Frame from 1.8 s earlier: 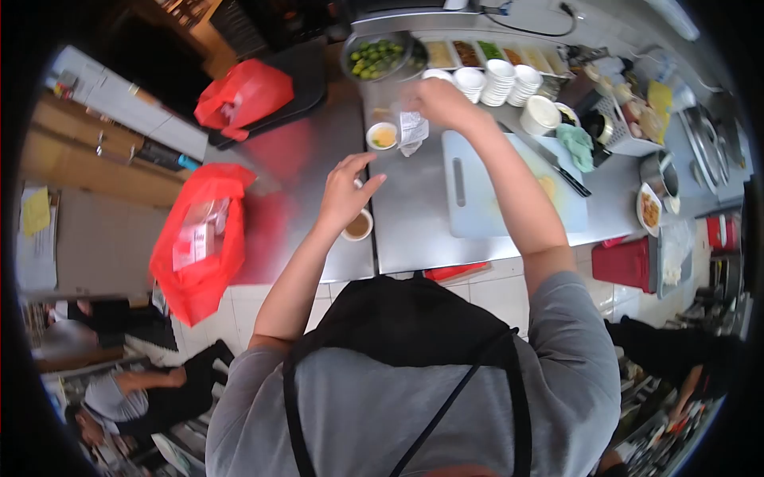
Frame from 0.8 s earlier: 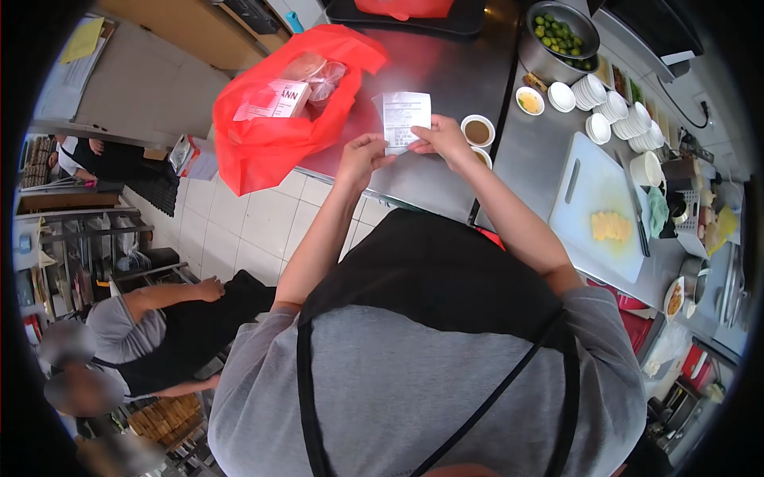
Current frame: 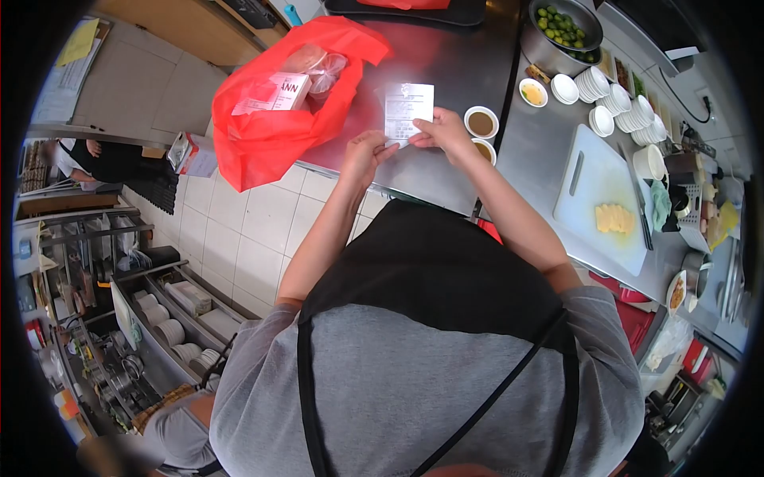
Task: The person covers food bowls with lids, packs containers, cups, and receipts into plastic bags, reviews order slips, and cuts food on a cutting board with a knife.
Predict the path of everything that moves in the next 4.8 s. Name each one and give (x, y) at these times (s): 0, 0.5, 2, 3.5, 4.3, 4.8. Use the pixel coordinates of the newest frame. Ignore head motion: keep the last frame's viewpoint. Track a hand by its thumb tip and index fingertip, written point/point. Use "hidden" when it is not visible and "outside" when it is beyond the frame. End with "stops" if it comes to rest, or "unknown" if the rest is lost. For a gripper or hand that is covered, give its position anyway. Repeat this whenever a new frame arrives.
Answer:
white printed receipt: (408, 113) (404, 118) (399, 56) (336, 122) stops
large red plastic bag: (291, 101) (291, 101) (272, 103) (299, 94) stops
left hand: (379, 133)/(386, 135) (373, 135)/(383, 136) (319, 131)/(316, 125) (406, 221)/(432, 197) (616, 361)/(624, 359) (687, 288)/(693, 281)
right hand: (415, 120)/(413, 119) (432, 111)/(426, 112) (327, 51)/(324, 52) (555, 203)/(559, 190) (621, 293)/(623, 286) (654, 289)/(657, 281)

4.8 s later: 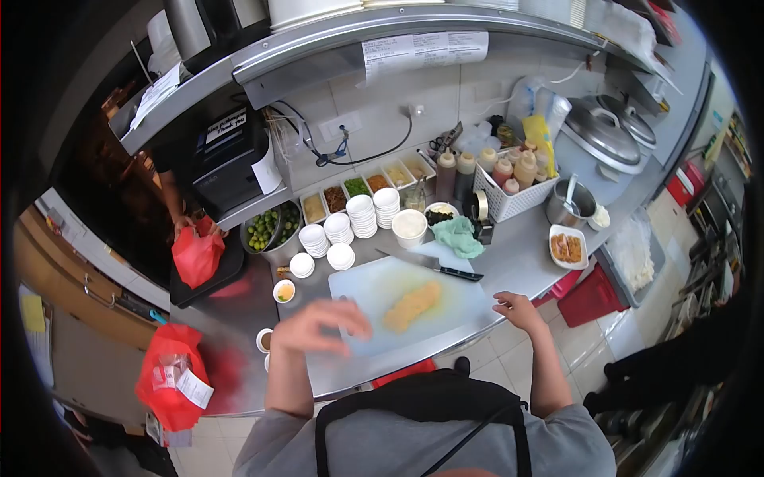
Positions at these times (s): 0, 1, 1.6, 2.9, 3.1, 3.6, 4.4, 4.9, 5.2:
white order slip: (386, 57) (398, 69) (343, 86) hidden hidden hidden hidden hidden hidden
left hand: (349, 356)/(360, 340) (370, 76)/(376, 64) (317, 91)/(310, 71) (209, 394)/(203, 389) (212, 397)/(204, 390) (213, 400)/(203, 393) (210, 403)/(203, 396) (174, 377)/(164, 380) (168, 382)/(161, 384)
right hand: (495, 308)/(496, 297) (498, 268)/(495, 257) (489, 276)/(484, 265) (419, 277)/(413, 268) (408, 276)/(402, 267) (402, 282)/(395, 272) (401, 285)/(395, 276) (400, 285)/(395, 275) (393, 280)/(388, 271)

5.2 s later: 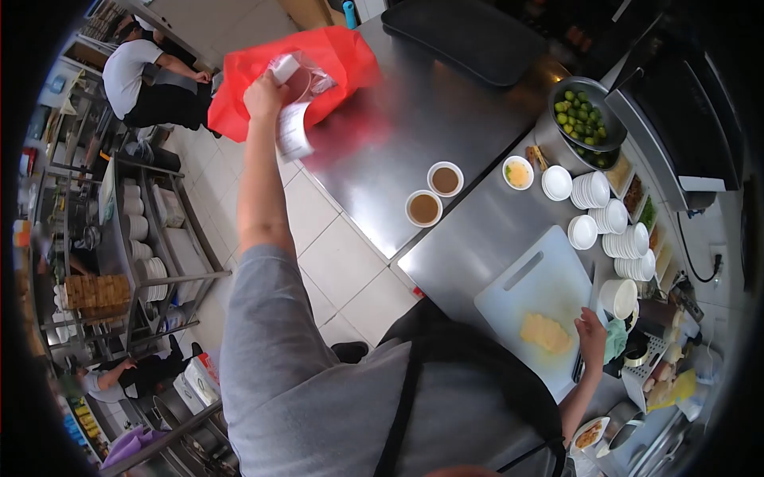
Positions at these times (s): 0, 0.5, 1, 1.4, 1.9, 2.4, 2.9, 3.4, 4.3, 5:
white printed takeout box: (282, 69) (280, 75) (276, 69) (283, 110) (355, 172) stops
round lidded food bowl: (298, 83) (298, 83) (298, 83) (298, 83) (298, 83) (289, 96) (279, 77) outside outside outside
left hand: (283, 86)/(271, 80) (280, 92)/(269, 81) (270, 75)/(252, 66) (243, 132)/(228, 104) (350, 215)/(351, 203) (263, 109)/(261, 112) (231, 89)/(233, 85) (161, 15)/(158, 5) outside (219, 12)/outside
right hand: (577, 322)/(584, 309) (577, 317)/(583, 304) (578, 331)/(585, 317) (567, 340)/(574, 325) (444, 276)/(444, 252) (291, 81)/(294, 80) (285, 63)/(291, 56) outside outside outside

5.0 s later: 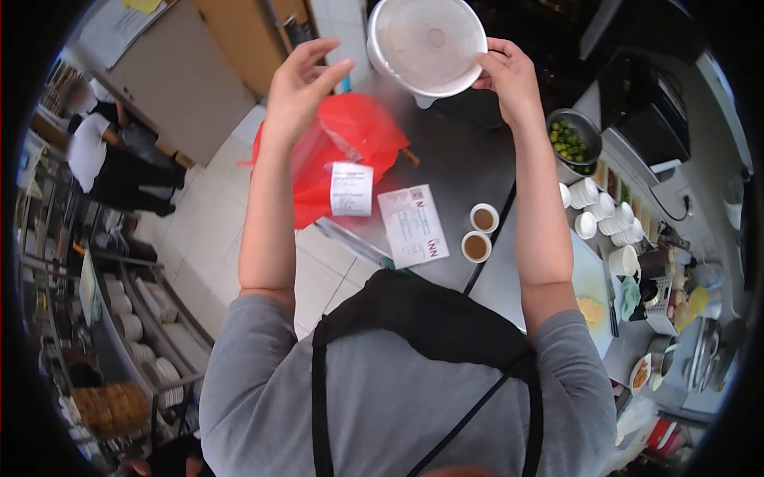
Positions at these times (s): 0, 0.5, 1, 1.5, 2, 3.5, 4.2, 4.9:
large red plastic bag: (334, 153) (319, 158) (311, 152) (326, 160) (326, 160) (323, 143) stops
white printed takeout box: (413, 224) (413, 224) (413, 224) (411, 225) (410, 222) (309, 143) (311, 135) (312, 137)
round lidded food bowl: (427, 44) (305, 145) (311, 153) (311, 153) (311, 153) hidden hidden hidden
left hand: (344, 63)/(333, 46) (264, 172)/(245, 157) (276, 154)/(259, 137) (334, 196)/(327, 186) (336, 201)/(330, 193) (303, 175)/(293, 155) (314, 165)/(303, 150) (316, 168)/(315, 136)
right hand: (478, 54)/(477, 44) (332, 136)/(330, 137) (404, 144)/(409, 151) (410, 220)/(436, 193) (418, 209)/(426, 203) (313, 136)/(313, 121) (306, 134)/(303, 120) (341, 188)/(339, 184)

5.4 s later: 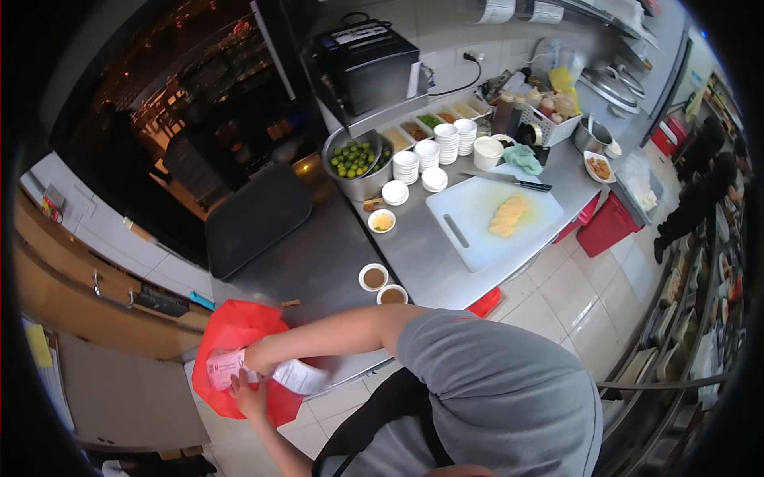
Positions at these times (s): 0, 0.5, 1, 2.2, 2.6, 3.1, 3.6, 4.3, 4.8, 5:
white order slip: (498, 10) (498, 10) (498, 10) (514, 20) (511, 18) (538, 12) stops
white order slip: (541, 12) (541, 12) (541, 12) (541, 12) (553, 21) (556, 23) (554, 27) (537, 24) (529, 14) (531, 14)
white order slip: (555, 14) (555, 14) (555, 14) (555, 14) (555, 14) (555, 14) (555, 20) (559, 43) (540, 28) (538, 28)
left hand: (263, 381)/(239, 370) (442, 426)/(453, 395) (626, 329)/(628, 325) (508, 32)/(499, 28) (505, 35)/(495, 31) (531, 37)/(533, 33) (534, 42)/(539, 24) (534, 28)/(524, 14) (526, 29)/(514, 18) (529, 29)/(515, 18)
right hand: (270, 375)/(265, 368) (457, 309)/(443, 299) (604, 252)/(594, 242) (537, 30)/(528, 11) (557, 53)/(545, 30) (560, 53)/(547, 33) (562, 31)/(558, 29) (565, 59)/(561, 54) (548, 48)/(544, 34) (546, 51)/(542, 36)

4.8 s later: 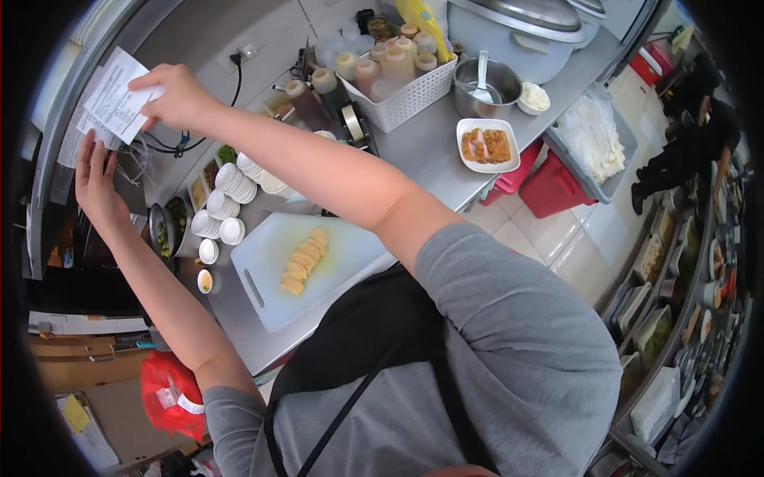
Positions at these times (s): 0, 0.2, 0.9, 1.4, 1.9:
white order slip: (123, 94) (121, 98) (123, 78) hidden hidden
left hand: (98, 144)/(93, 132) (97, 145)/(92, 133) (102, 152)/(93, 140) (203, 266)/(194, 257) (286, 285)/(276, 275)
right hand: (144, 112)/(131, 94) (149, 116)/(136, 96) (136, 85)/(127, 67) (291, 204)/(284, 196) (337, 222)/(327, 210)

